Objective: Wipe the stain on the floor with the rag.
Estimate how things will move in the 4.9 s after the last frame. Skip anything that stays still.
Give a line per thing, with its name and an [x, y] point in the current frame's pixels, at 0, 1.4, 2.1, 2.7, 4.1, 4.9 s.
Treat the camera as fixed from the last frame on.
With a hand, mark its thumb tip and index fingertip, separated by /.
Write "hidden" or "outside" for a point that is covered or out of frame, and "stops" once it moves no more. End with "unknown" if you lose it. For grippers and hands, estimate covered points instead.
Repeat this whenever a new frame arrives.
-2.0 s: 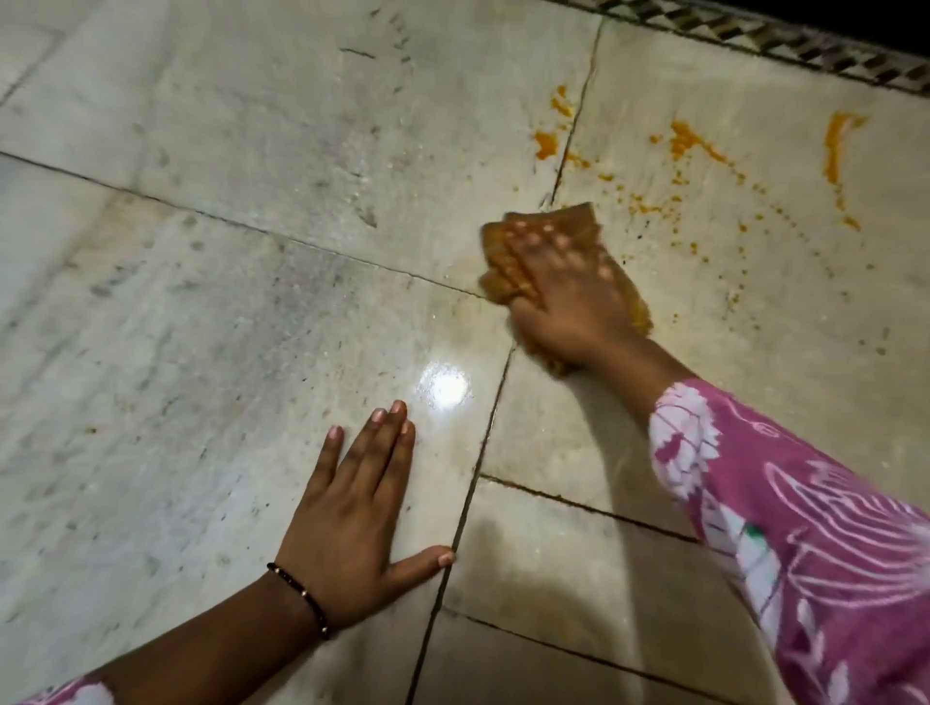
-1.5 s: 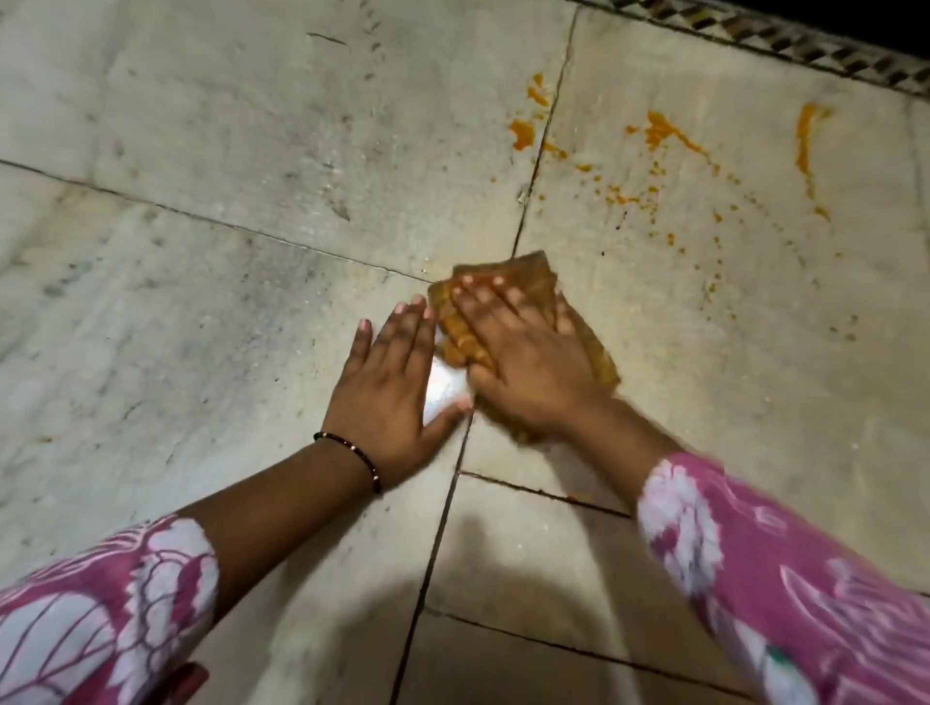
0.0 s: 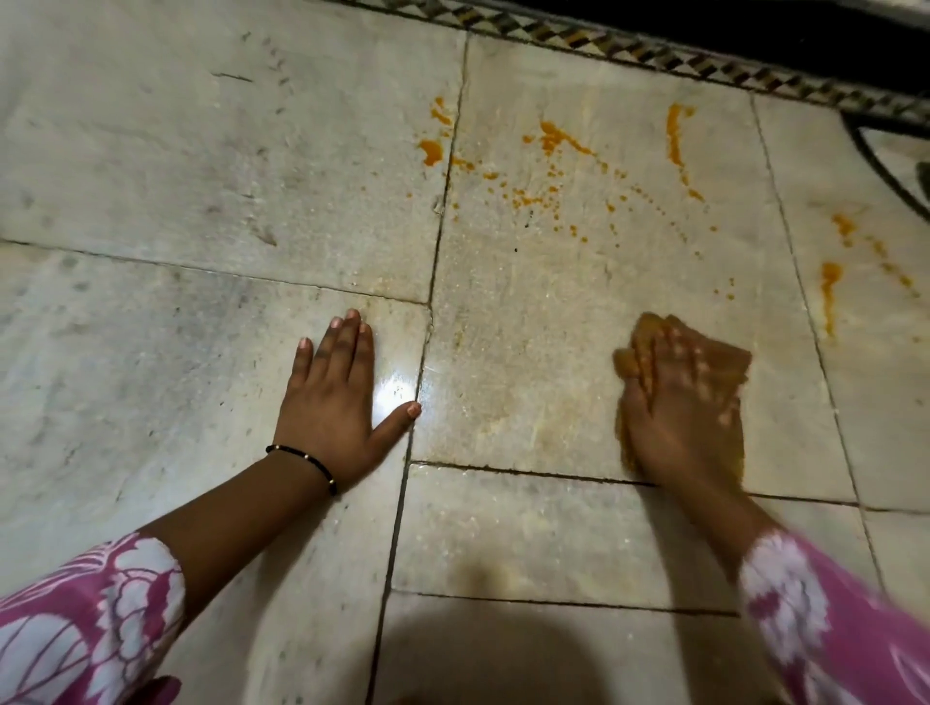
brown rag: [683, 395] [651, 398] [673, 381] [679, 365] [836, 408] outside
left hand: [418, 395]/[361, 326] [409, 395]/[362, 329] [412, 395]/[365, 331] [713, 361]/[650, 309] [734, 379]/[680, 310] [894, 406]/[857, 334]
right hand: [634, 374]/[663, 328] [602, 399]/[614, 341] [670, 401]/[639, 334] [678, 409]/[641, 349] [804, 438]/[794, 373] [915, 498]/[890, 446]

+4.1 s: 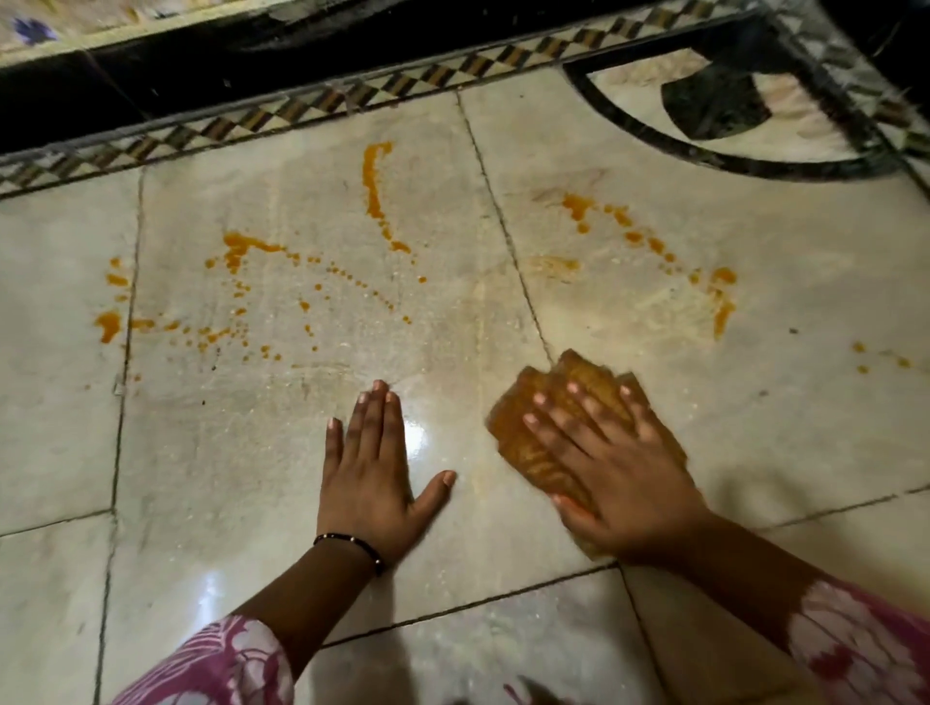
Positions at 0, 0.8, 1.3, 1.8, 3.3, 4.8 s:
brown rag: [584, 445] [703, 491] [723, 473] [754, 421] [811, 377] [792, 348]
left hand: [449, 463]/[392, 395] [602, 449]/[569, 359] [595, 450]/[572, 363] stops
right hand: [554, 495]/[535, 416] [681, 534]/[660, 465] [676, 495]/[672, 431] [708, 431]/[725, 360] [775, 403]/[755, 335] [735, 321]/[766, 278]

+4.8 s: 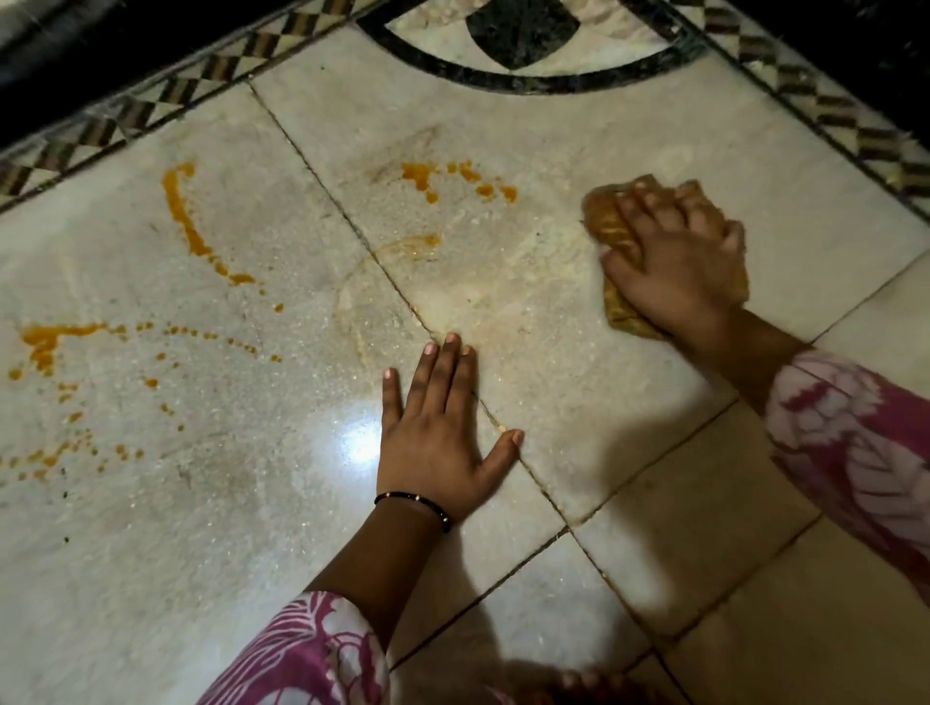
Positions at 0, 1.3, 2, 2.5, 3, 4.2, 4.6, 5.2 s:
brown rag: [663, 257] [618, 178] [608, 221] [571, 296] [477, 269] [420, 317] [448, 218] [539, 215]
left hand: [516, 423]/[467, 347] [516, 426]/[465, 351] [514, 427]/[464, 349] [429, 386]/[337, 318] [429, 380]/[336, 323] [430, 382]/[305, 331] [432, 378]/[316, 322] [431, 380]/[341, 321]
right hand: [605, 248]/[621, 194] [571, 158]/[572, 124] [551, 210]/[555, 171] [542, 325]/[508, 287] [444, 300]/[417, 259] [389, 369]/[359, 352] [403, 248]/[383, 214] [477, 223]/[484, 167]

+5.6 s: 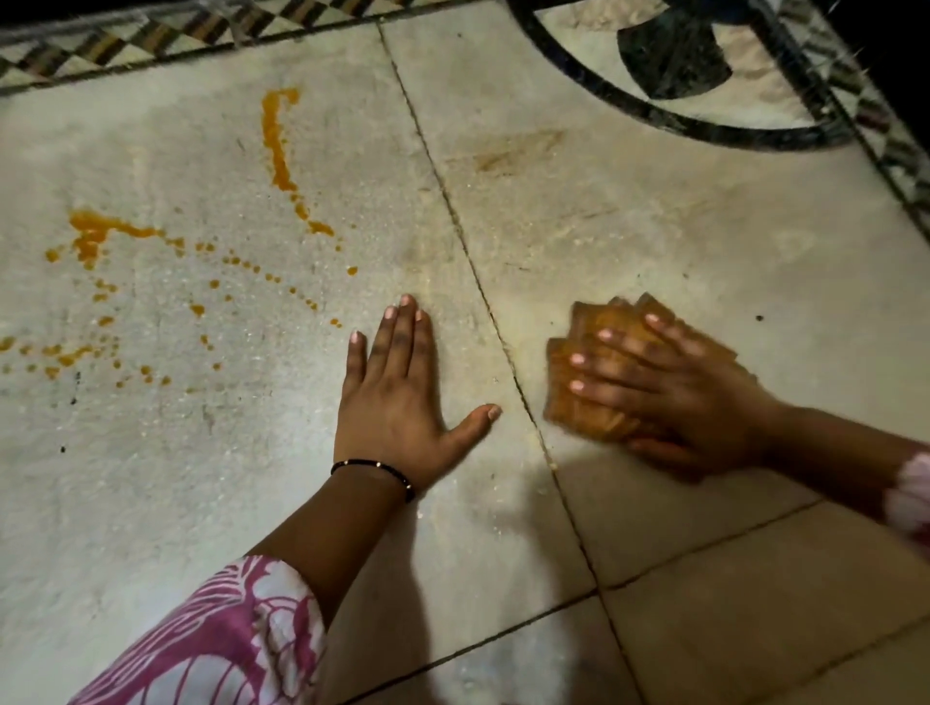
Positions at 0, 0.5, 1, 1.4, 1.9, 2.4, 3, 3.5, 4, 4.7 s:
brown rag: [642, 376] [556, 264] [504, 241] [555, 183] [657, 230] [706, 305] [676, 375] [554, 302] [318, 380] [379, 279]
left hand: [495, 396]/[419, 306] [494, 398]/[421, 309] [494, 401]/[420, 314] [494, 398]/[421, 313] [494, 399]/[419, 312] [495, 397]/[418, 310] [496, 400]/[420, 308] [445, 413]/[329, 323] [110, 589]/[126, 427] [115, 575]/[123, 461]
right hand: [614, 434]/[573, 377] [518, 297]/[492, 238] [463, 276]/[438, 223] [495, 193]/[494, 139] [604, 239]/[600, 177] [664, 343]/[639, 277] [642, 429]/[596, 381] [513, 351]/[473, 307] [302, 428]/[233, 383] [302, 271]/[348, 213]

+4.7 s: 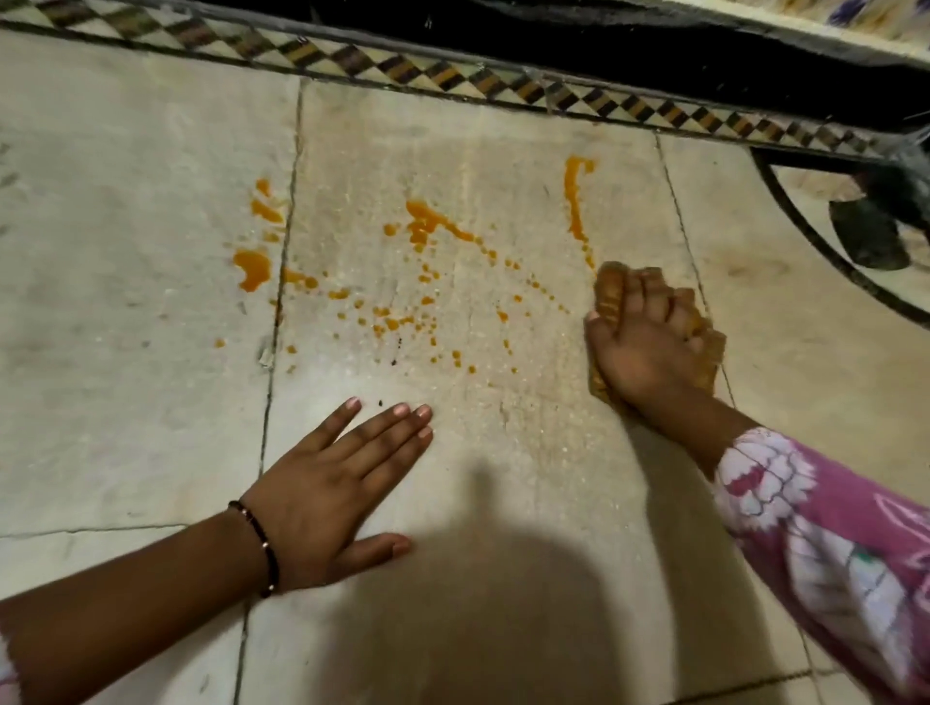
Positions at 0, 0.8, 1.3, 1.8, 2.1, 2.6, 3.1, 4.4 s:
brown rag: [652, 339] [539, 464] [520, 403] [546, 414] [518, 528] [449, 445] [602, 483] [331, 481]
left hand: [412, 535]/[421, 429] [393, 557]/[385, 445] [388, 555]/[385, 442] [378, 557]/[382, 443] [342, 552]/[359, 454] [329, 551]/[337, 450] [324, 554]/[336, 449] [179, 543]/[142, 436]
right hand: [591, 311]/[630, 276] [476, 467]/[481, 403] [454, 386]/[466, 328] [482, 386]/[495, 330] [449, 551]/[443, 479] [370, 455]/[356, 391] [538, 460]/[544, 399] [238, 515]/[216, 446]

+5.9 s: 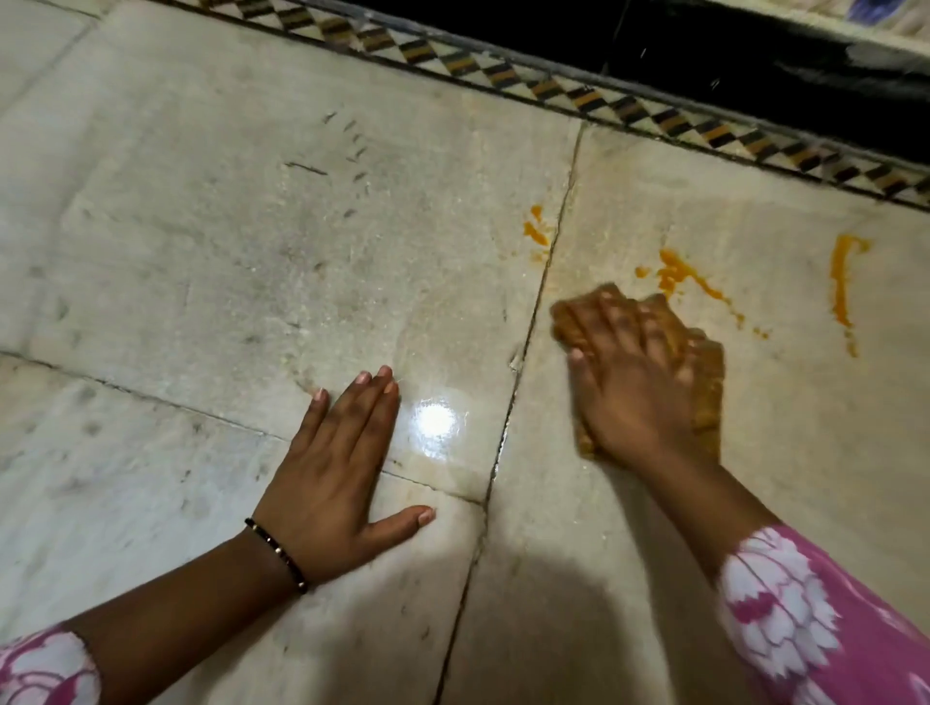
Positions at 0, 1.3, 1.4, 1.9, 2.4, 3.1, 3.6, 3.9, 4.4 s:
brown rag: [642, 376] [629, 448] [716, 461] [574, 451] [652, 545] [643, 479] [716, 546] [629, 376] [811, 483]
left hand: [434, 503]/[396, 389] [430, 503]/[404, 399] [432, 503]/[404, 399] [429, 502]/[401, 400] [546, 464]/[540, 358] [527, 450]/[522, 360] [525, 449]/[521, 362] [523, 451]/[517, 369] [531, 456]/[520, 374]
right hand: [574, 347]/[578, 296] [562, 450]/[553, 392] [648, 438]/[650, 378] [498, 446]/[492, 385] [563, 492]/[579, 425] [562, 442]/[567, 385] [631, 493]/[642, 436] [562, 353]/[556, 303] [810, 525]/[737, 421]

